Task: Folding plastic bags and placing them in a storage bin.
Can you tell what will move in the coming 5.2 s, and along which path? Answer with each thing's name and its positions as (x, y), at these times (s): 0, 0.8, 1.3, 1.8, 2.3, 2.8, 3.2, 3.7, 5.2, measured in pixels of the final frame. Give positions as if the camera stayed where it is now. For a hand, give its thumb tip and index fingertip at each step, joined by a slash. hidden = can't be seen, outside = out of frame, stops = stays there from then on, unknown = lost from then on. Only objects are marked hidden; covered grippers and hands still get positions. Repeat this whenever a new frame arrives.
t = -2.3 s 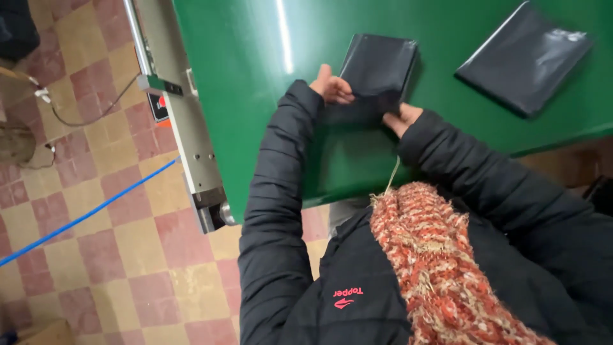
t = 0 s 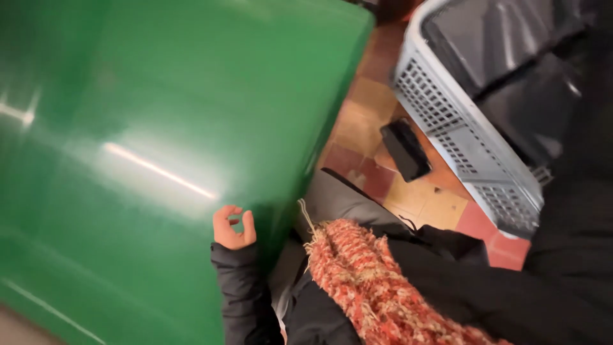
black plastic bag: hidden (83, 139) (83, 139) (191, 106) (176, 108) (151, 184) (200, 171) (225, 133) (226, 162)
left hand: (247, 211)/(235, 207) (230, 208)/(220, 205) (254, 154)/(245, 141) (264, 149)/(259, 143) (278, 156)/(254, 152) (236, 223)/(233, 214) (188, 155)/(182, 147) (186, 119)/(169, 115) (246, 139)/(249, 143)

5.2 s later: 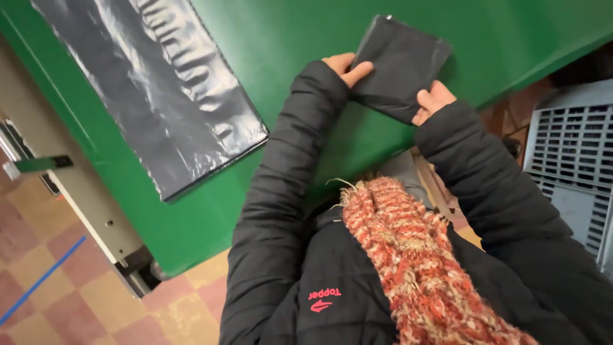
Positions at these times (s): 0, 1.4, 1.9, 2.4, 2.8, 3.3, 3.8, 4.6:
black plastic bag: (400, 67) (337, 121) (337, 121) (337, 121) (337, 121) (337, 121) (337, 121) (412, 43)
black plastic bag: (158, 77) (171, 134) (241, 125) (257, 94) (231, 125) (219, 137) (269, 130) (383, 58)
left hand: (368, 62)/(361, 69) (235, 176)/(232, 167) (195, 111)/(194, 98) (213, 69)/(196, 63) (186, 121)/(228, 108) (240, 168)/(234, 164) (262, 117)/(259, 122) (362, 39)/(345, 29)
right hand: (421, 97)/(415, 89) (287, 144)/(281, 143) (320, 63)/(321, 51) (295, 37)/(294, 10) (307, 105)/(299, 105) (272, 165)/(257, 150) (311, 137)/(316, 146) (399, 50)/(435, 26)

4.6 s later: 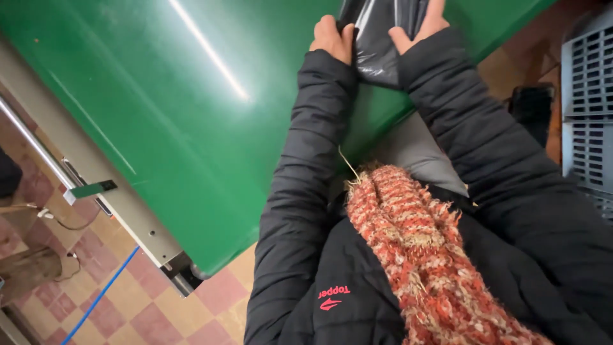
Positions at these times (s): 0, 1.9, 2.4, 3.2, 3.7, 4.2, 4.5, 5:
left hand: (354, 21)/(334, 14) (407, 118)/(408, 109) (385, 114)/(380, 104) (408, 73)/(388, 40) (373, 91)/(372, 83) outside outside (278, 9)/outside

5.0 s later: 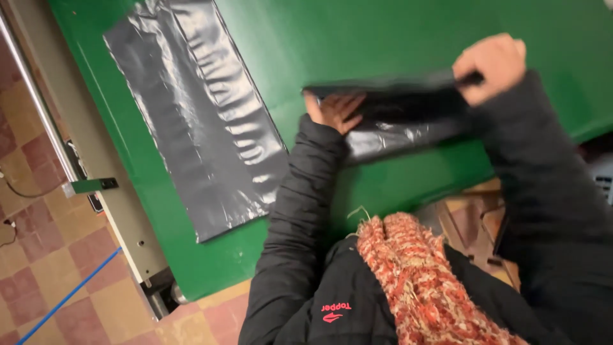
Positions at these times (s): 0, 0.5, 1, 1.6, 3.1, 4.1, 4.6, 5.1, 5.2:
black plastic bag: (397, 115) (399, 121) (415, 129) (377, 167) stops
black plastic bag: (196, 115) (196, 115) (196, 115) (216, 143) (303, 122) (283, 161) (302, 168) (308, 153) (307, 152)
left hand: (304, 86)/(344, 86) (352, 160)/(346, 136) (378, 106)/(379, 126) (326, 184)/(305, 160) (222, 106)/(215, 101) (225, 193)/(213, 173) (274, 206)/(277, 201) (283, 154)/(269, 146) (283, 153)/(270, 146)
right hand: (454, 77)/(460, 75) (460, 116)/(456, 112) (412, 170)/(405, 160) (400, 167)/(410, 144) (319, 66)/(323, 57) (321, 169)/(313, 167) (291, 222)/(272, 214) (312, 170)/(314, 162) (311, 169)/(312, 159)

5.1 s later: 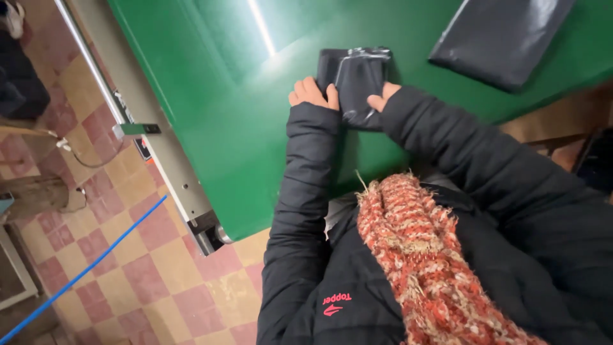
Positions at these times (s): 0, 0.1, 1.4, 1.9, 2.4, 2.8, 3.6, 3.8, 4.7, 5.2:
black plastic bag: (503, 36) (503, 36) outside hidden hidden hidden hidden hidden hidden hidden
black plastic bag: (356, 86) (356, 85) (531, 5) hidden hidden hidden hidden hidden hidden hidden
black plastic bag: hidden hidden hidden hidden hidden outside outside outside (493, 48) (459, 11)
left hand: (335, 88)/(316, 84) (334, 87)/(318, 83) (515, 12)/outside outside (522, 90)/(527, 79) (493, 92)/(482, 104) (503, 84)/(488, 48) (520, 74)/(487, 44) (422, 85)/(417, 85) (367, 16)/(358, 21)
right hand: (371, 99)/(369, 90) (369, 98)/(367, 87) (571, 14)/outside unknown

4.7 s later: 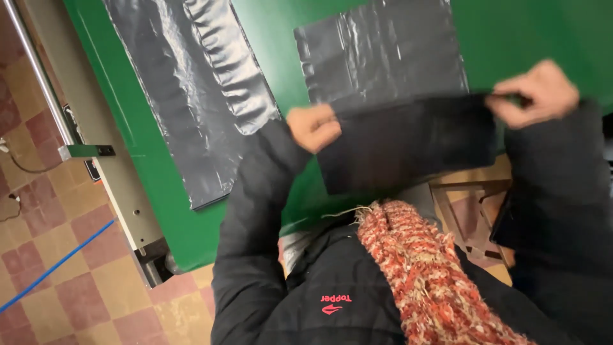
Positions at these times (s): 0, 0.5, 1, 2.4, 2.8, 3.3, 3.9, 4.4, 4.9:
black plastic bag: (393, 105) (388, 77) (400, 77) (446, 90) (451, 109) stops
black plastic bag: (196, 86) (196, 86) (196, 86) (196, 86) (227, 130) (213, 150) (263, 140) (285, 114) (263, 141)
left hand: (334, 122)/(332, 122) (312, 59)/(306, 61) (330, 63)/(365, 67) (407, 74)/(392, 73) (319, 188)/(290, 155) (266, 176)/(262, 169) (212, 145)/(213, 134) (223, 95)/(215, 95) (202, 142)/(241, 130)
right hand: (493, 101)/(494, 88) (428, 15)/outside unknown

